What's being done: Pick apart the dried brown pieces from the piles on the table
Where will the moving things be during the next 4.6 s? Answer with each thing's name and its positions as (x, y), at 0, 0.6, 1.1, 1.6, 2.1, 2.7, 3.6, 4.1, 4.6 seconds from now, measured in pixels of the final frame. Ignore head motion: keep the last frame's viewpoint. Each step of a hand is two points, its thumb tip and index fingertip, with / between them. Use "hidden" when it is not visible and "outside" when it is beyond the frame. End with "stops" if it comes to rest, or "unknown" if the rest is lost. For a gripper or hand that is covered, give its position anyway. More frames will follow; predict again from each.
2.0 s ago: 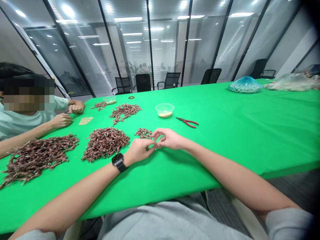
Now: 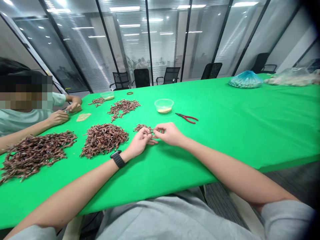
left hand: (154, 134)/(150, 134) (157, 136)/(157, 137) (157, 136)/(157, 135) (155, 136)/(154, 137) stops

